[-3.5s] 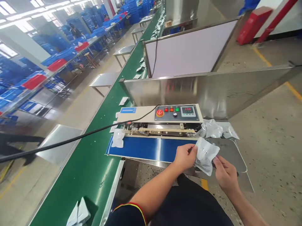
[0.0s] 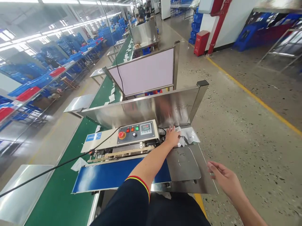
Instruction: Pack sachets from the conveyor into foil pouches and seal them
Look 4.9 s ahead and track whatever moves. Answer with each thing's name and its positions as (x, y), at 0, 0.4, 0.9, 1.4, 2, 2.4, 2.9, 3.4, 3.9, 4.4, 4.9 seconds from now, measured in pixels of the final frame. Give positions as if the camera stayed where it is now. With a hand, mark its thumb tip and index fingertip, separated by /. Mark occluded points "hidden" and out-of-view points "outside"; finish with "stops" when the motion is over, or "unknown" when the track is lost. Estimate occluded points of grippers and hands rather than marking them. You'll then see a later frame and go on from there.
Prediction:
white foil pouch: hidden (180, 142) (159, 161) (140, 162) (76, 169) (76, 169) (76, 169) (76, 169) hidden hidden hidden
white foil pouch: hidden hidden hidden (170, 134) (171, 155) (170, 163) (157, 159) (134, 164) stops
white foil pouch: hidden hidden hidden hidden hidden hidden hidden (169, 138) (169, 159) (160, 160) (135, 165)
left hand: (179, 136)/(180, 134) (177, 149)/(179, 144) (163, 156)/(167, 167) (141, 163)/(142, 161) (174, 158)/(178, 157) (168, 159)/(173, 163) (153, 154)/(157, 158) (157, 162)/(159, 160) (167, 157)/(174, 162) (155, 153)/(158, 159) (140, 170)/(144, 168)
right hand: (206, 163)/(206, 163) (188, 146)/(185, 146) (178, 156)/(179, 160) (172, 136)/(174, 135) (182, 149)/(186, 154) (178, 162)/(180, 166) (167, 151)/(171, 158) (179, 139)/(182, 141) (177, 158)/(181, 162) (166, 153)/(169, 157) (178, 143)/(181, 143)

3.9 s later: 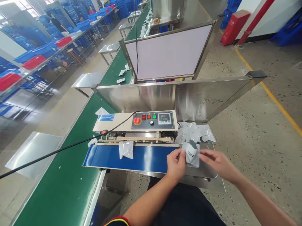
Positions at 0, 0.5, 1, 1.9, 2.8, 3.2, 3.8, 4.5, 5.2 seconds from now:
white foil pouch: (191, 153) (174, 151) (147, 151) (109, 150) hidden hidden hidden hidden hidden
white foil pouch: hidden hidden (190, 132) (188, 157) (149, 152) (132, 151) (132, 151) (132, 151) hidden
white foil pouch: hidden hidden hidden hidden (181, 138) (181, 138) (204, 152) (176, 152) (89, 154)
left hand: (184, 150)/(189, 155) (168, 144)/(170, 149) (152, 157)/(155, 156) (180, 151)/(182, 161) (144, 159)/(146, 158) (144, 169)/(146, 169) (197, 153)/(200, 152) (169, 145)/(170, 152) (95, 196)/(90, 194)
right hand: (197, 153)/(197, 157) (179, 145)/(180, 149) (191, 137)/(194, 138) (193, 155)/(194, 159) (186, 141)/(182, 138) (183, 139)/(183, 141) (207, 148)/(201, 151) (179, 146)/(180, 149) (114, 197)/(118, 184)

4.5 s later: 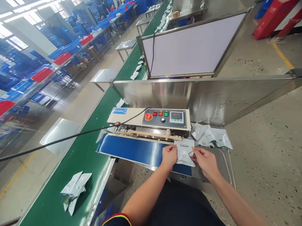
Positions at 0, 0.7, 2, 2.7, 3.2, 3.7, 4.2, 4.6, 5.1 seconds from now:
white foil pouch: (185, 152) (102, 141) (102, 141) (102, 141) hidden hidden hidden hidden hidden
bunch of foil pouches: (75, 190) (75, 190) (86, 186) (210, 135) (207, 134) stops
white foil pouch: hidden hidden outside (166, 208) (193, 170) (196, 186) (199, 180) (191, 167) (109, 140)
white foil pouch: hidden hidden hidden hidden hidden (226, 194) (208, 190) (216, 180) (188, 163)
left hand: (178, 143)/(178, 151) (104, 179)/(100, 177) (89, 223)/outside (167, 182)/(174, 187) (183, 166)/(188, 167) (185, 160)/(183, 159) (186, 154)/(189, 156) (185, 143)/(181, 151) (186, 165)/(182, 156)
right hand: (188, 146)/(189, 150) (121, 184)/(124, 173) (96, 176)/(92, 176) (224, 134)/(215, 128) (197, 143)/(190, 132) (212, 161)/(206, 158) (198, 160)/(196, 160) (201, 151)/(204, 157) (195, 143)/(191, 142)

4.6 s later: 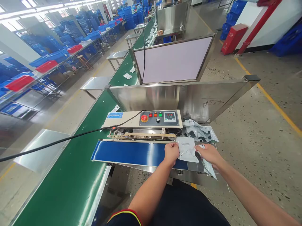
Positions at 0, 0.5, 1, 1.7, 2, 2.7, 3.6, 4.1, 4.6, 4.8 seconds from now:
white foil pouch: (187, 149) (118, 131) (118, 131) (118, 131) (118, 131) (118, 131) hidden hidden hidden hidden
white foil pouch: (209, 168) (185, 155) (188, 152) (155, 145) (155, 145) (155, 145) (155, 145) hidden hidden hidden
white foil pouch: hidden hidden hidden (190, 126) (205, 153) (184, 150) (114, 140) stops
white foil pouch: hidden hidden hidden hidden hidden hidden (204, 143) (180, 149) hidden hidden
left hand: (180, 140)/(178, 149) (183, 158)/(179, 152) (181, 144)/(182, 154) (171, 149)/(171, 147) (200, 144)/(203, 143) (177, 139)/(176, 148) (195, 144)/(195, 141) (172, 142)/(172, 151) (128, 170)/(126, 168) (105, 184)/(92, 189)
right hand: (195, 146)/(197, 151) (189, 138)/(185, 139) (195, 149)/(195, 153) (193, 126)/(195, 130) unknown

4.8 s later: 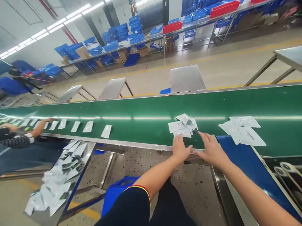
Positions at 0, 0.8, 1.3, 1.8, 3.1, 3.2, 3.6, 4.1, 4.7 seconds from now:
bunch of foil pouches: (183, 126) (183, 127) outside hidden hidden hidden hidden hidden hidden
white foil pouch: hidden (164, 124) (254, 201) hidden hidden hidden hidden hidden hidden
left hand: (192, 147)/(183, 133) (166, 132)/(166, 130) (231, 182)/(219, 173) unknown
right hand: (195, 150)/(198, 133) (187, 133)/(184, 130) outside unknown

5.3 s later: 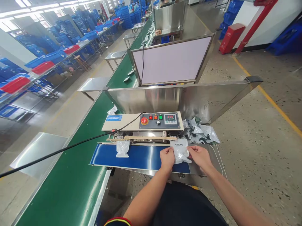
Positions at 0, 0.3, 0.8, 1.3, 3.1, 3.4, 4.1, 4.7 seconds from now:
white foil pouch: (180, 151) (164, 150) (141, 149) (141, 149) hidden hidden hidden hidden
white foil pouch: hidden (193, 126) (199, 134) (207, 155) (146, 152) stops
white foil pouch: hidden hidden hidden hidden (85, 205) (92, 195) (179, 166) (180, 151)
left hand: (174, 144)/(175, 152) (156, 151)/(153, 148) (198, 149)/(196, 140) (201, 160)/(202, 157) (94, 195)/(92, 198) (85, 194)/(88, 193) (174, 159)/(178, 162) (174, 142)/(175, 147)
right hand: (186, 147)/(186, 150) (189, 127)/(191, 125) (208, 136)/(208, 136) (219, 153)/(212, 153) unknown

